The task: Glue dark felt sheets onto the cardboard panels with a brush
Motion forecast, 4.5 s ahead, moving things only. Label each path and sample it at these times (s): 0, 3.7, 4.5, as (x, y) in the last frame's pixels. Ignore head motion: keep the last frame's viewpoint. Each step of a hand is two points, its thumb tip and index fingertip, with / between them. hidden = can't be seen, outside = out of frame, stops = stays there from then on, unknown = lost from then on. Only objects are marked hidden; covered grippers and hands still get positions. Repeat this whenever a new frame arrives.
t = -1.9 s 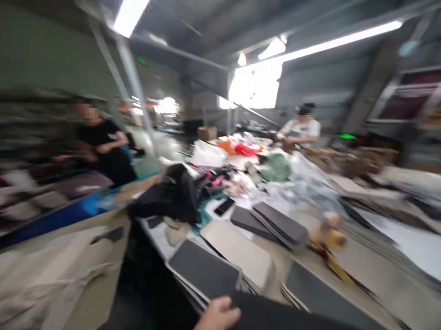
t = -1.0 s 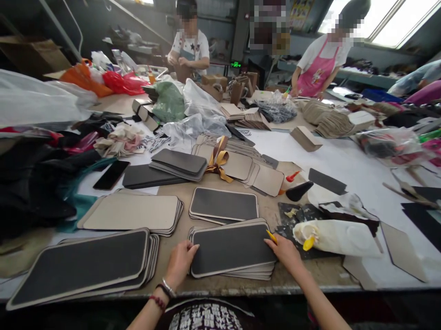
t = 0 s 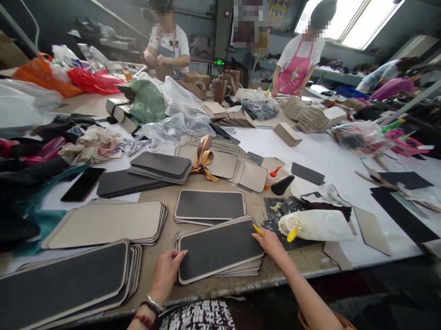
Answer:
yellow-handled glue brush: (258, 230) hidden (260, 243)
dark felt sheet: (220, 250) (208, 258) (213, 256)
beige cardboard panel: (220, 249) (203, 260) (211, 256)
left hand: (186, 251)/(182, 261) (173, 257)/(172, 255) (172, 255)/(173, 254)

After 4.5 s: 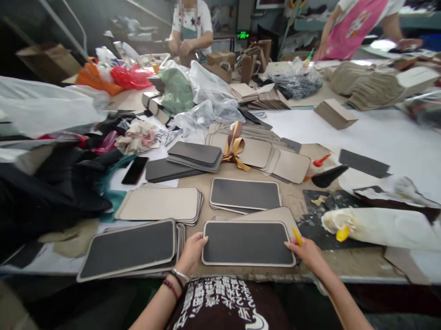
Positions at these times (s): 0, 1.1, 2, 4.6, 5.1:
yellow-handled glue brush: (298, 237) (205, 212) (199, 214) hidden hidden
dark felt sheet: (248, 244) (155, 244) (132, 253) hidden hidden
beige cardboard panel: (248, 244) (155, 245) (133, 254) hidden hidden
left hand: (211, 238)/(211, 237) (84, 257)/(94, 256) (88, 236)/(92, 231) unknown
right hand: (285, 243)/(292, 250) (189, 225)/(200, 226) (190, 213)/(198, 223) unknown

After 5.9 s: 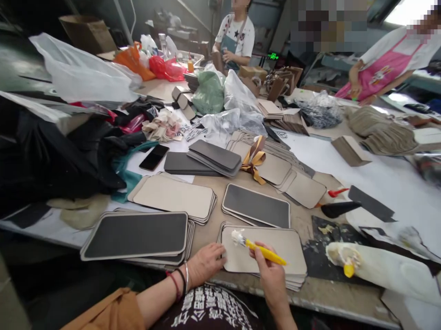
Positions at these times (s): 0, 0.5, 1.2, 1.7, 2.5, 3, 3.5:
yellow-handled glue brush: (260, 249) (314, 254) (257, 278) (265, 272) (321, 266) (310, 289) (250, 257)
right hand: (257, 248)/(256, 244) (309, 253)/(308, 252) (255, 278)/(252, 274) (258, 268)/(256, 265) (315, 261)/(312, 260) (297, 287)/(294, 280) (252, 258)/(250, 255)

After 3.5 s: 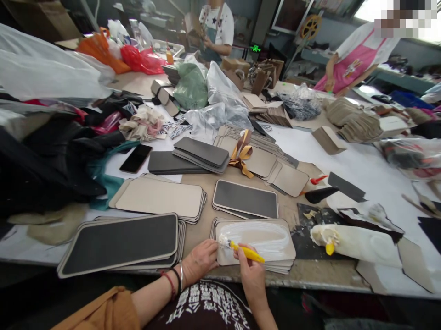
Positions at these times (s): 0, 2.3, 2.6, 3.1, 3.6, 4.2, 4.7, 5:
yellow-handled glue brush: (243, 250) (220, 167) (216, 165) (229, 186) (282, 243) (298, 241) (292, 236) (292, 236)
dark felt sheet: hidden (202, 153) (198, 146) (192, 161) (230, 218) (260, 242) (259, 241) (256, 243)
left hand: (221, 264)/(222, 256) (138, 201)/(136, 197) (140, 196)/(137, 190) (193, 168)/(201, 173) (232, 221)/(229, 213) (228, 244)/(218, 255) (222, 246)/(218, 256) (223, 246)/(217, 256)
right hand: (244, 251)/(242, 248) (215, 171)/(217, 168) (217, 163)/(214, 166) (220, 180)/(219, 185) (275, 238)/(268, 241) (294, 243)/(294, 247) (288, 238)/(289, 244) (288, 238)/(289, 243)

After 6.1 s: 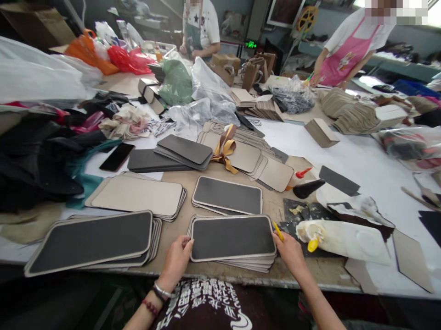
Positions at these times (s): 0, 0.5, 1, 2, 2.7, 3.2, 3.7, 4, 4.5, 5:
yellow-handled glue brush: (278, 233) (277, 236) (276, 241) (278, 243) (275, 242) (233, 233) (190, 224) (160, 218) (161, 223) (198, 210)
beige cardboard panel: (233, 238) (228, 240) (225, 241) (229, 243) (226, 241) (222, 235) (104, 239) (103, 240) (100, 241) (96, 238)
dark felt sheet: (233, 238) (226, 240) (225, 241) (228, 242) (227, 240) (219, 235) (99, 240) (98, 240) (98, 240) (96, 237)
left hand: (192, 240)/(193, 241) (188, 233)/(185, 239) (191, 231)/(184, 240) (191, 228)/(185, 237) (192, 231)/(187, 236) (171, 232)/(170, 235) (20, 251)/(23, 256) (32, 245)/(35, 251) (38, 240)/(40, 247) (95, 226)/(98, 222)
right hand: (276, 234)/(275, 238) (270, 239)/(272, 245) (267, 248)/(269, 249) stops

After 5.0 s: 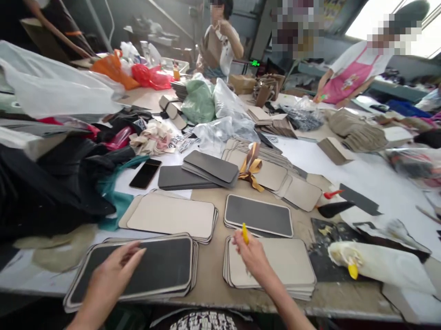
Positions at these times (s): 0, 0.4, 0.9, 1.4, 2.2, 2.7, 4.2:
yellow-handled glue brush: (245, 237) (266, 255) (326, 267) (265, 288) (271, 291) (285, 274) (272, 288)
left hand: (141, 255)/(140, 249) (231, 286)/(239, 277) (234, 283)/(239, 276) (232, 281)/(240, 276) (232, 284)/(238, 278) (234, 284)/(240, 279) (237, 285)/(240, 281)
right hand: (236, 234)/(234, 244) (262, 248)/(257, 255) (321, 260)/(314, 262) (266, 284)/(260, 285) (276, 287)/(270, 285) (283, 270)/(278, 269) (267, 284)/(261, 284)

